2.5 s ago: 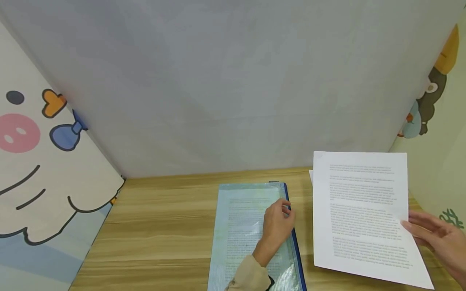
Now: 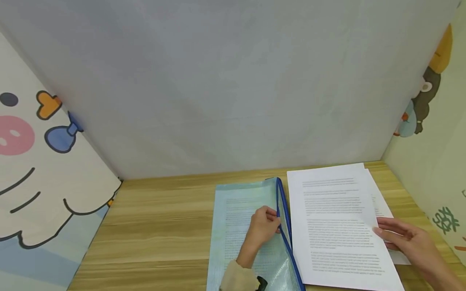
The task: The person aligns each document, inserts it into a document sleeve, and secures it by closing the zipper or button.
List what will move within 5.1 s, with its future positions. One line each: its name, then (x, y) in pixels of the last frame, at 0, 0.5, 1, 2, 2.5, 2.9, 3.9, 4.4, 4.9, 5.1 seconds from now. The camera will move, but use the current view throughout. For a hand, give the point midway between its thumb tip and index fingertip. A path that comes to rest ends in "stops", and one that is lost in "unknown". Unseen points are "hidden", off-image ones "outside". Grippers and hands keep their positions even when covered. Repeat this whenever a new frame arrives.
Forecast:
white printed paper document: (336, 225) (328, 228) (323, 227) (316, 226) (314, 225) (309, 225) (298, 226) (294, 226) (291, 226) (290, 225)
right hand: (362, 219) (354, 220) (348, 220) (339, 218) (338, 217) (334, 218) (317, 216) (306, 217) (296, 218) (292, 217)

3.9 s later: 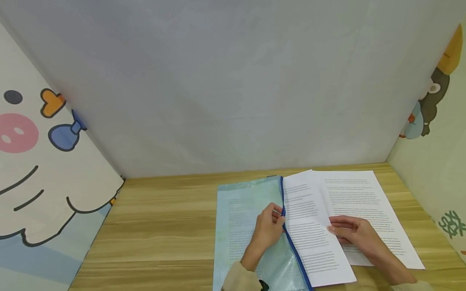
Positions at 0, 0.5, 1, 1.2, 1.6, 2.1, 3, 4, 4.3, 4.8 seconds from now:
white printed paper document: (301, 228) (297, 227) (294, 227) (293, 227) (290, 226) (261, 233) (258, 233) (253, 234) stops
left hand: (277, 212) (278, 211) (277, 210) (278, 209) (277, 208) (277, 208) (278, 208) (280, 215) (284, 215) (287, 209)
right hand: (320, 218) (309, 219) (299, 219) (295, 219) (288, 219) (281, 220) (282, 223) (296, 217) (296, 219) (308, 214)

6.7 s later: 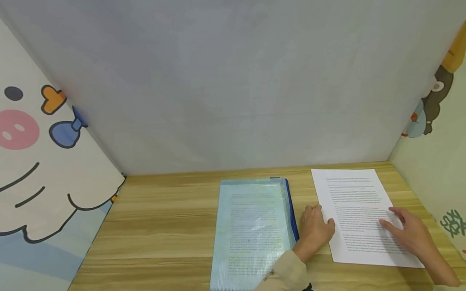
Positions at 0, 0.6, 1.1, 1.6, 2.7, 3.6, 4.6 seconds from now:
white printed paper document: (358, 213) (357, 214) (354, 217) (356, 218) (359, 210) (365, 196) (362, 206)
right hand: (375, 209) (377, 207) (380, 207) (382, 209) (385, 207) (387, 202) (392, 201)

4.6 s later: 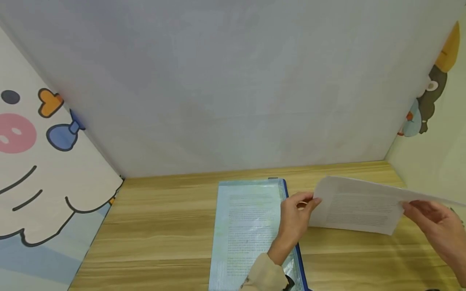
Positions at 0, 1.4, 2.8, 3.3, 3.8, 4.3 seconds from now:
white printed paper document: (359, 205) (356, 202) (350, 216) (346, 211) (338, 212) (332, 219)
left hand: (313, 195) (304, 191) (282, 211) (279, 212) (278, 211) (276, 208)
right hand: (389, 200) (383, 202) (375, 213) (372, 209) (364, 209) (357, 212)

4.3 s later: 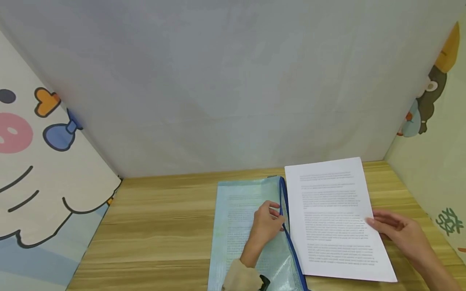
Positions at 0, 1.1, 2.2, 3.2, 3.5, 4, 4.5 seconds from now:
white printed paper document: (331, 219) (328, 226) (305, 225) (297, 225) (295, 225) (292, 225) (290, 224)
right hand: (356, 212) (352, 219) (328, 216) (308, 215) (300, 216) (293, 214) (287, 215)

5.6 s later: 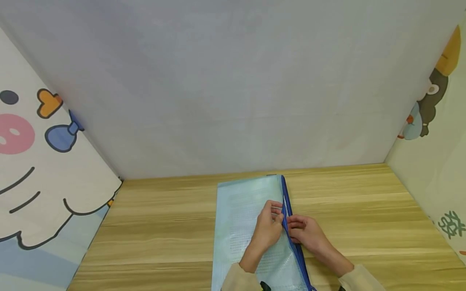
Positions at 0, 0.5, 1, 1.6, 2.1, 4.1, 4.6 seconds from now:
left hand: (277, 207) (277, 207) (279, 209) (284, 214) (284, 226) unknown
right hand: (280, 221) (280, 221) (290, 218) (298, 226) (299, 232) (301, 277) (298, 273)

